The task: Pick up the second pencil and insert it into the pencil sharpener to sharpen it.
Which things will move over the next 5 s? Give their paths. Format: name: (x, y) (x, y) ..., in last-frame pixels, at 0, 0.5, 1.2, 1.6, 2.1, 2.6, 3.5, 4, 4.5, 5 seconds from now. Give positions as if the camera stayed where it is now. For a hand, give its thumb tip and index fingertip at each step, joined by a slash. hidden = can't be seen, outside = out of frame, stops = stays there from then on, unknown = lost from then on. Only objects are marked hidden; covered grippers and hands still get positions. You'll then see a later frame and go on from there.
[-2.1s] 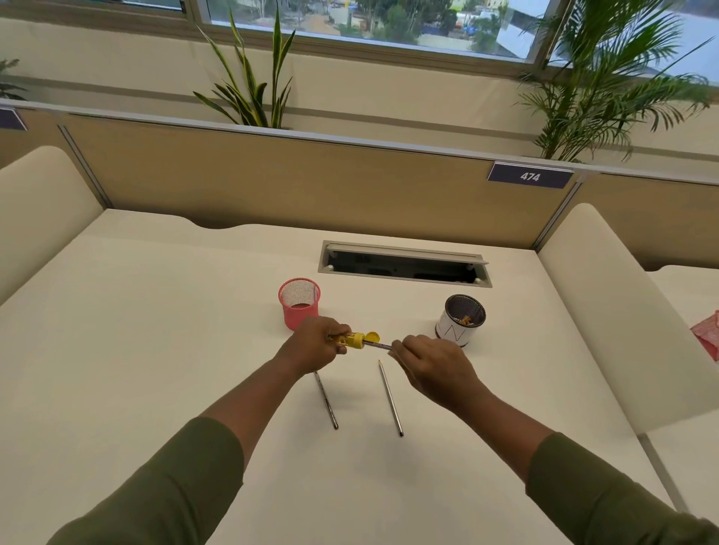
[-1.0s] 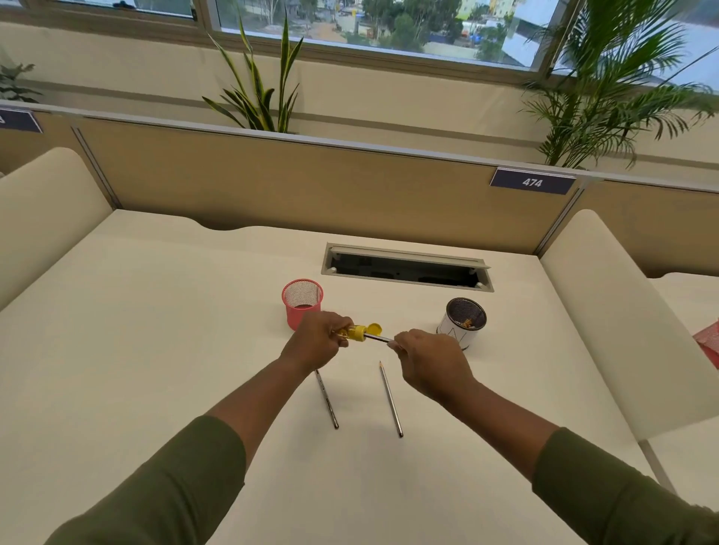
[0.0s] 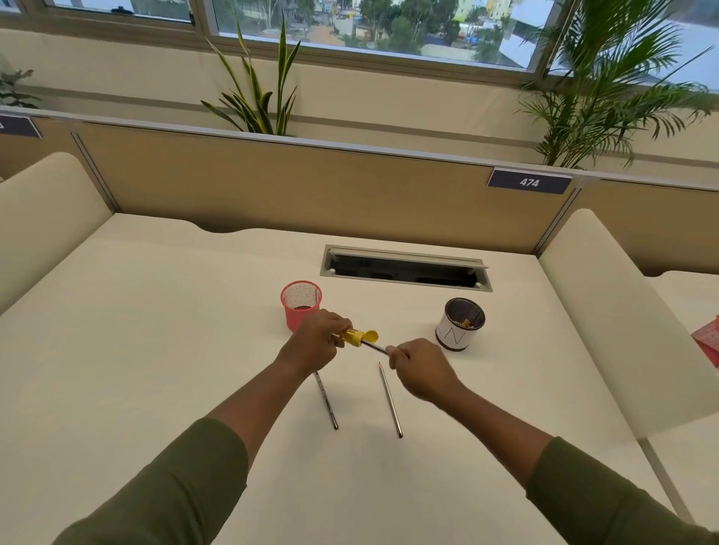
right hand: (391, 346)/(397, 369) (400, 347)/(408, 347) (390, 347)/(391, 357) (394, 351)/(405, 360) (395, 352)/(397, 356) (392, 348)/(392, 373) (391, 353)/(403, 362) (387, 355)/(390, 366) (387, 342)/(388, 368) (391, 364)/(390, 374)

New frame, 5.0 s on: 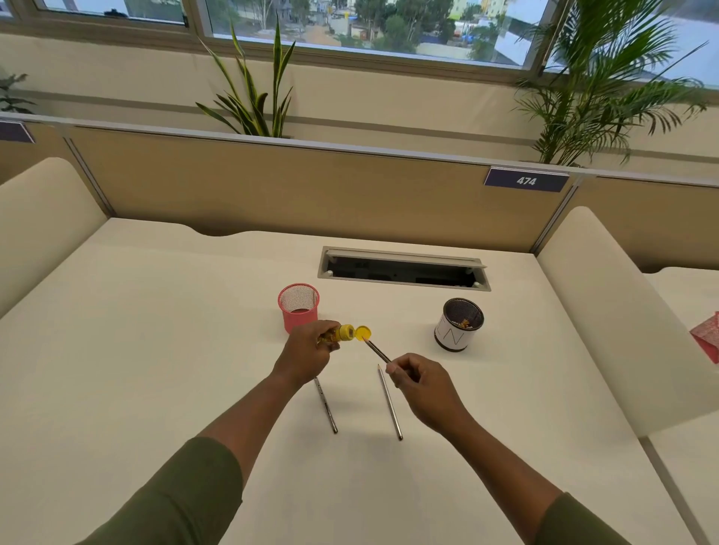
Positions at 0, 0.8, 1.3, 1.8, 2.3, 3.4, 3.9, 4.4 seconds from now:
yellow sharpener head with flip lid: (346, 333) (354, 345) (359, 351) (361, 348) (356, 353) stops
translucent yellow sharpener barrel: (330, 336) (338, 346) stops
left hand: (320, 345)/(341, 332) (327, 354)/(347, 340) (333, 356)/(350, 342) (336, 354)/(352, 340) (332, 356)/(349, 344) stops
right hand: (389, 366)/(389, 377) (385, 368)/(391, 368) (391, 356)/(393, 360) (394, 357)/(393, 354) (393, 357)/(395, 372) (383, 358)/(396, 380) (393, 359)/(399, 358) (388, 358)/(385, 379)

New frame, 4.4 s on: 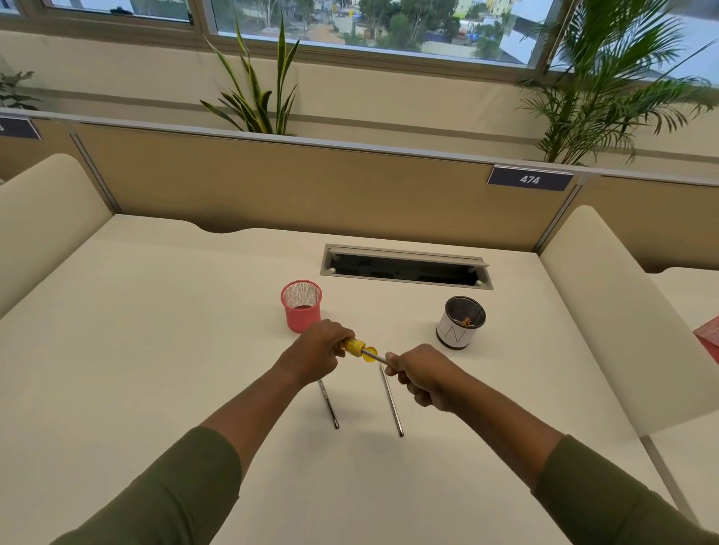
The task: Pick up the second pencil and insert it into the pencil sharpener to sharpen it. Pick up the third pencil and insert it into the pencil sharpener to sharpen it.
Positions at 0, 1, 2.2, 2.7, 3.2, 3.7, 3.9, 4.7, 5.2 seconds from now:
yellow sharpener head with flip lid: (355, 347) (358, 345) (357, 340) (346, 335) (349, 337) (350, 336) (349, 336) (342, 341) (339, 343)
translucent yellow sharpener barrel: (344, 344) (345, 341) (344, 339) (333, 338) (336, 340) (336, 340) (335, 340) (328, 345) (326, 346)
silver and black striped pencil: (381, 360) (384, 357) (386, 350) (391, 354) (392, 361) (391, 358) (391, 359) (411, 382) (408, 381)
left hand: (331, 351)/(350, 340) (331, 350)/(351, 338) (329, 347)/(351, 334) (328, 349)/(348, 337) (333, 351)/(348, 342) (333, 349)/(350, 338) (333, 349)/(348, 336) (325, 356)/(338, 344) (326, 358)/(335, 345)
right hand: (389, 354)/(387, 375) (391, 349)/(388, 374) (389, 348)/(394, 362) (396, 366)/(393, 366) (391, 375)/(394, 372) (394, 371)/(393, 370) (393, 373)/(392, 371) (415, 391)/(413, 388) (413, 392)/(412, 395)

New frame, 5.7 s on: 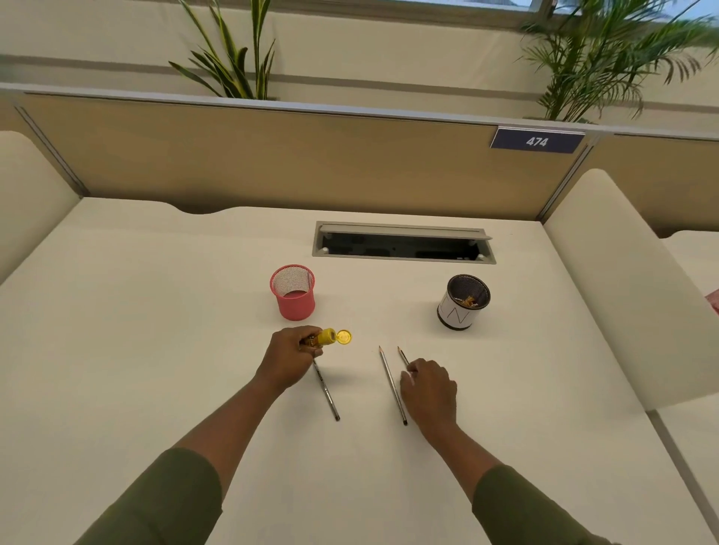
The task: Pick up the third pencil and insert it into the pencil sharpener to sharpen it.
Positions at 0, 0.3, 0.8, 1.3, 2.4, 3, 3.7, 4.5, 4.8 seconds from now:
yellow sharpener head with flip lid: (328, 336) (312, 338) (297, 344) (311, 345) (355, 336) (361, 322) stops
translucent yellow sharpener barrel: (313, 339) (297, 343) (283, 350) (296, 351) (339, 335) (345, 322) (345, 323) (345, 330) (345, 323)
silver and black striped pencil: (406, 361) (419, 395) stops
silver and black striped pencil: (326, 389) (326, 389) (319, 369) (371, 343) (385, 342) (388, 323) (391, 329) (388, 332) (387, 334)
left hand: (314, 354)/(325, 339) (300, 356)/(308, 339) (289, 362)/(296, 351) (297, 363)/(303, 352) (329, 342)/(350, 331) (342, 330)/(352, 322) (346, 332)/(356, 323) (343, 337)/(353, 331) (334, 330)/(354, 319)
right hand: (408, 373)/(409, 372) (337, 375)/(341, 374) (326, 373)/(328, 373) (382, 348)/(371, 353) (389, 343)/(407, 355) (403, 327)/(411, 321) (407, 336)/(413, 330) (403, 338)/(412, 336) (397, 327)/(402, 351)

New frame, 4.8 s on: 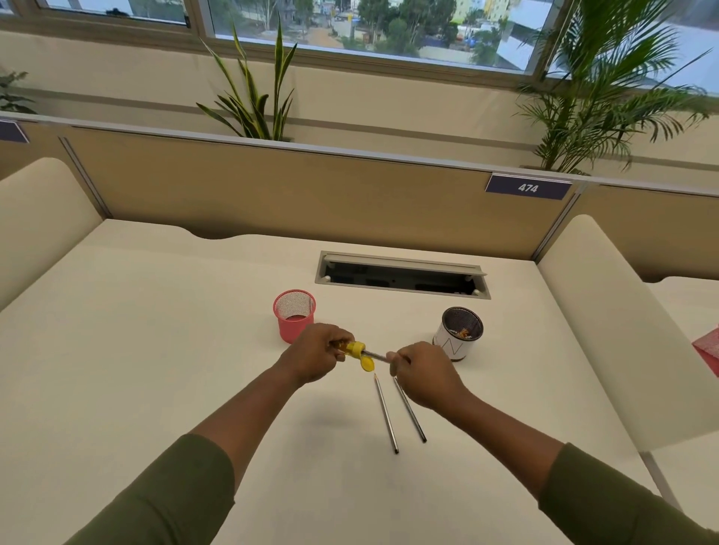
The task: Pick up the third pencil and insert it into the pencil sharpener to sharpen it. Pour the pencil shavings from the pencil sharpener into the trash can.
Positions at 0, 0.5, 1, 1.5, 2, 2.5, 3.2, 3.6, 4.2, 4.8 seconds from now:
yellow sharpener head with flip lid: (356, 349) (356, 351) (356, 361) (358, 355) (344, 349) (332, 340) (334, 354) (344, 352) (374, 347) (393, 346)
translucent yellow sharpener barrel: (343, 346) (343, 349) (343, 355) (343, 351) (327, 352) (322, 349) (322, 363) (334, 362) (365, 360) (379, 356)
silver and black striped pencil: (382, 357) (381, 356) (378, 375) (383, 371) (393, 369) (388, 376) (366, 396) (367, 414) stops
left hand: (332, 353)/(351, 343) (337, 357)/(350, 346) (329, 359)/(353, 354) (336, 357)/(356, 347) (333, 365)/(345, 348) (325, 359)/(336, 346) (325, 369)/(331, 359) (342, 375)/(341, 362) (375, 377)/(367, 359) (392, 368)/(388, 355)
right hand: (391, 351)/(395, 375) (392, 366)/(402, 367) (387, 372)/(388, 387) (392, 366)/(389, 389) (400, 366)/(392, 393) (393, 390)/(387, 392) (372, 407)/(371, 406) (370, 373)/(368, 387) (384, 346)/(381, 335) (389, 342)/(390, 332)

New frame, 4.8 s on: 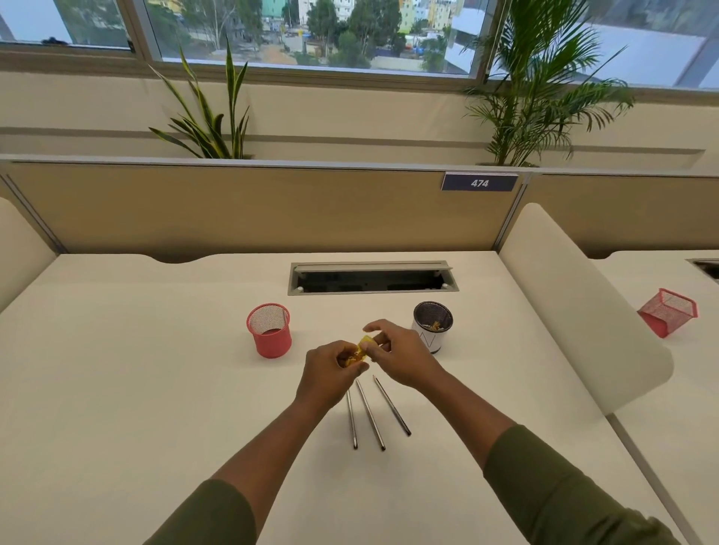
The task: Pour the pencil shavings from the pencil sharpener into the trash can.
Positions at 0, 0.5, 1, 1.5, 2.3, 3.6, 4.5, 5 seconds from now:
yellow sharpener head with flip lid: (366, 345) (413, 302) (432, 288) (439, 292) (450, 298) (445, 306) (447, 307) (437, 308)
translucent yellow sharpener barrel: (354, 356) (384, 332) (408, 313) (429, 297) (424, 298) (429, 300) (427, 296) (411, 302)
left hand: (367, 366)/(363, 354) (407, 314)/(412, 312) (426, 300)/(431, 298) (429, 300)/(429, 297) (428, 306)/(425, 293) (433, 310)/(435, 297) (435, 303)/(433, 280) (419, 305)/(411, 299)
right hand: (363, 342)/(363, 332) (407, 300)/(409, 302) (429, 286)/(431, 288) (438, 291)/(437, 284) (455, 299)/(445, 292) (445, 308)/(443, 296) (447, 310)/(447, 299) (438, 311)/(439, 302)

